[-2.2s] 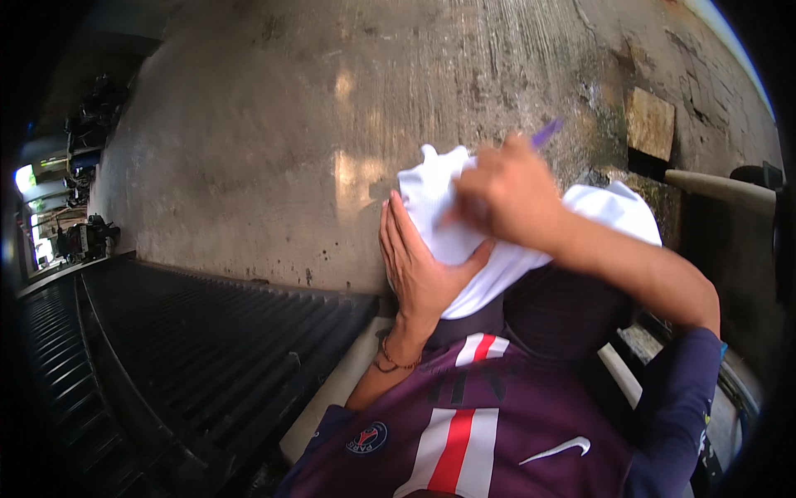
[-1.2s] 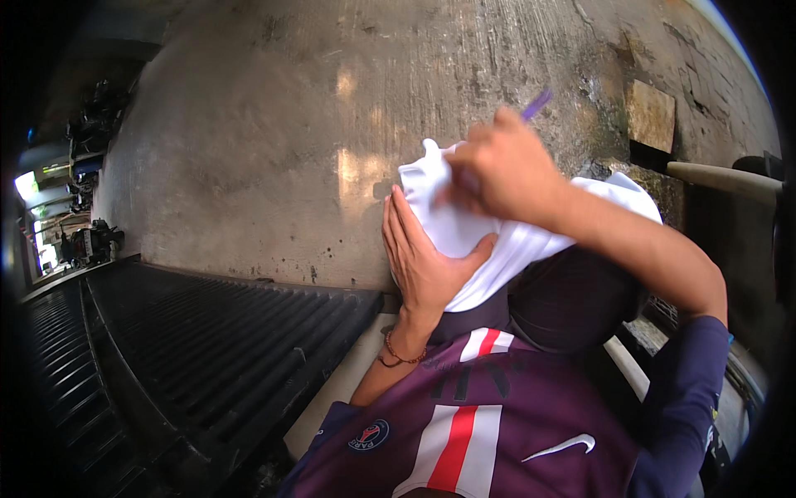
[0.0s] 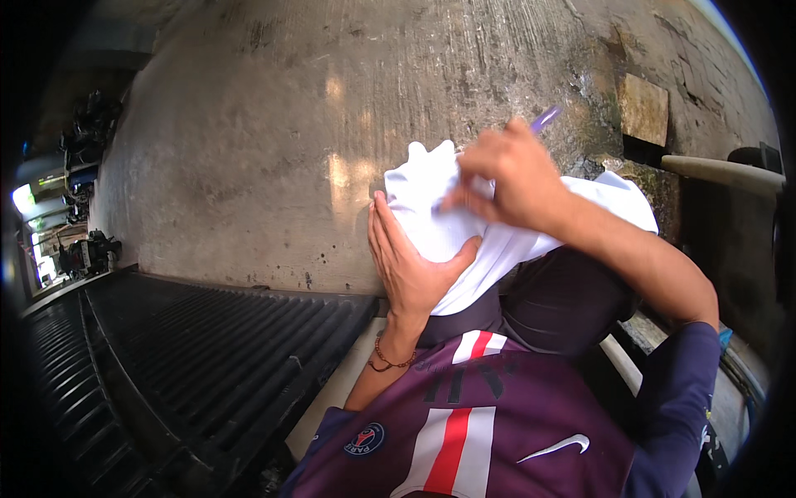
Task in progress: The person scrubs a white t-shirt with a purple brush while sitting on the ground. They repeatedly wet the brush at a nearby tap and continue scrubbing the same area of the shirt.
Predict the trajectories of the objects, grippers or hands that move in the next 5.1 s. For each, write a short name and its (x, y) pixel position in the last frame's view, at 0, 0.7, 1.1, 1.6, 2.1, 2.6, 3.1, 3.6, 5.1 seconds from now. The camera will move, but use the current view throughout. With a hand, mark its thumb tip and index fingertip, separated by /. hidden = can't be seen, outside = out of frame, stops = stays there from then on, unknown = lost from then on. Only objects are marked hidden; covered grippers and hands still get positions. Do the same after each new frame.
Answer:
white t-shirt: (463, 228) (443, 241) (441, 235) (438, 234) (437, 226) (448, 232) (431, 240) (430, 250) (268, 18)
purple toothbrush: (534, 128) (522, 145) (530, 142) (528, 147) (539, 145) (495, 113) (469, 124) (453, 151) hidden
left hand: (472, 242)/(378, 192) (472, 243)/(377, 194) (474, 242)/(379, 191) (474, 241)/(381, 190) (471, 240)/(379, 190) (455, 248)/(381, 202) (426, 277)/(334, 232) (322, 208)/(343, 193) unknown
right hand: (450, 202)/(467, 183) (451, 213)/(454, 197) (450, 218)/(461, 206) (446, 217)/(452, 196) (452, 220)/(465, 201) (461, 149)/(482, 113) (444, 134)/(464, 156) (418, 170)/(427, 178) outside

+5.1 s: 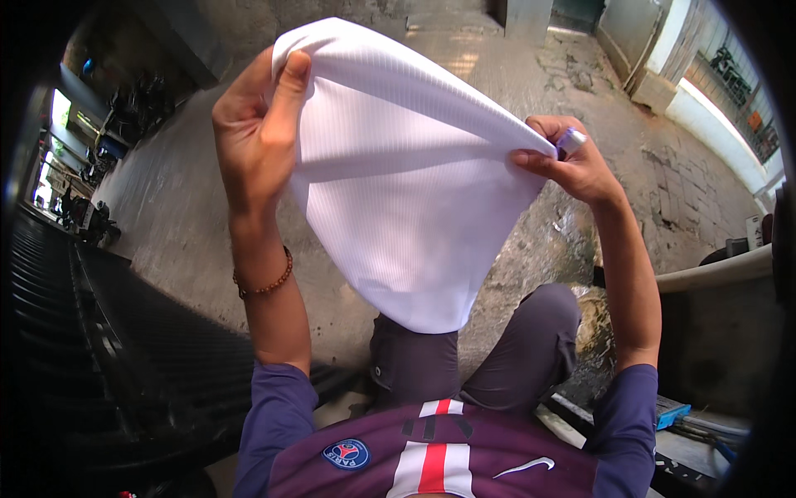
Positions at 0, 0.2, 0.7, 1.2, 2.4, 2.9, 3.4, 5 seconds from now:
white t-shirt: (410, 181) (436, 126) (491, 112) (468, 50) hidden (468, 312) (471, 317) (513, 249)
purple toothbrush: (568, 143) (639, 101) (663, 80) (679, 66) hidden (617, 239) (581, 240) (703, 275)
left hand: (301, 62)/(309, 37) outside unknown
right hand: (512, 160)/(550, 161) (561, 126)/(592, 131) (531, 182)/(503, 148) (648, 48)/(632, 53) unknown

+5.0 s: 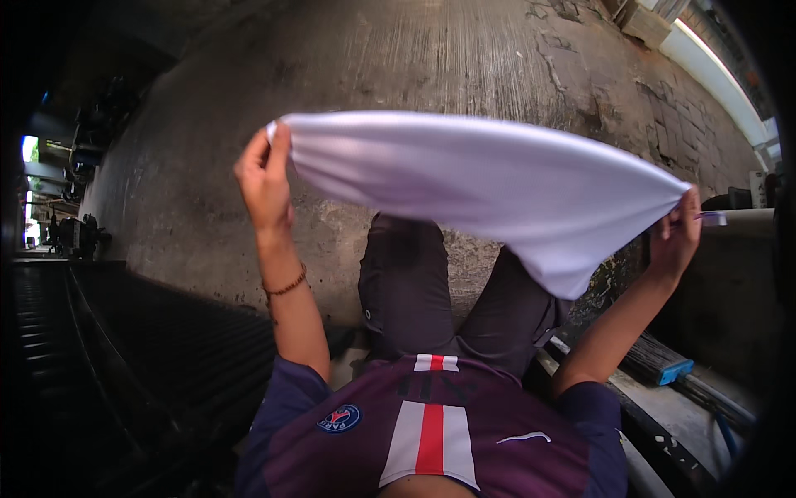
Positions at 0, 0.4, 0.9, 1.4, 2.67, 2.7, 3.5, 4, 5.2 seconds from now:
white t-shirt: (491, 181) (464, 141) (477, 143) (465, 258) (465, 256) (465, 254) (461, 278) (462, 281) (449, 271)
purple toothbrush: (703, 219) (731, 277) (735, 216) (651, 327) (617, 195) (613, 193) (574, 329) (602, 314) (433, 179)
left hand: (282, 134)/(293, 128) (236, 145)/(249, 132) (250, 78)/(268, 81) (320, 298)/(313, 259) (365, 174)/(360, 165) (368, 162)/(362, 152) (348, 299)/(349, 291) (346, 290)/(333, 281) (351, 204)/(336, 206)
right hand: (685, 195)/(678, 202) (715, 246)/(713, 253) (720, 185)/(712, 191) (635, 316)/(638, 330) (596, 200)/(601, 199) (596, 195)/(601, 194) (553, 331)/(553, 326) (577, 319)/(583, 321) (425, 194)/(432, 180)

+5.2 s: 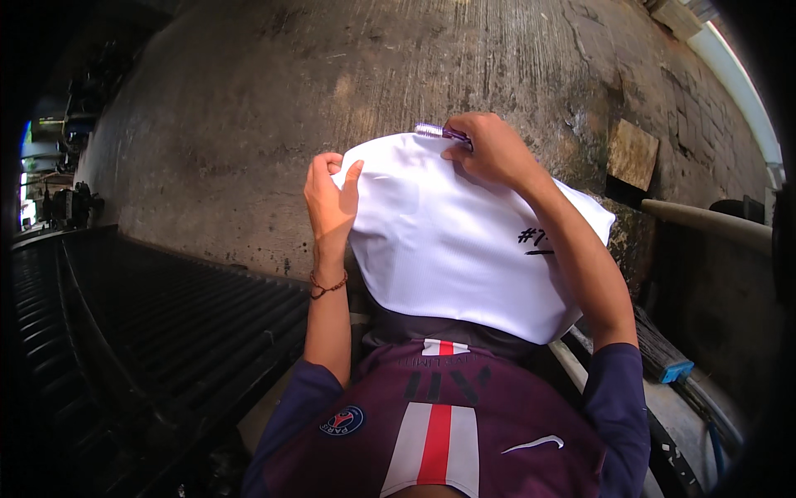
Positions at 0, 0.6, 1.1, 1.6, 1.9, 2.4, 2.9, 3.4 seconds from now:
white t-shirt: (463, 239) (477, 244) (473, 249) (470, 254) (478, 232) (478, 248) (471, 248) (482, 241)
purple toothbrush: (454, 136) (455, 224) (442, 251) (462, 201) (438, 252) (493, 196) (474, 229) (474, 235)
left hand: (357, 158)/(340, 161) (442, 252)/(439, 193) unknown
right hand: (444, 152)/(452, 137) (465, 234)/(462, 228) (452, 257)/(458, 254) (468, 224)/(471, 216) (455, 264)/(458, 249) (501, 205)/(488, 189) (448, 230)/(445, 210) (428, 227)/(427, 217)

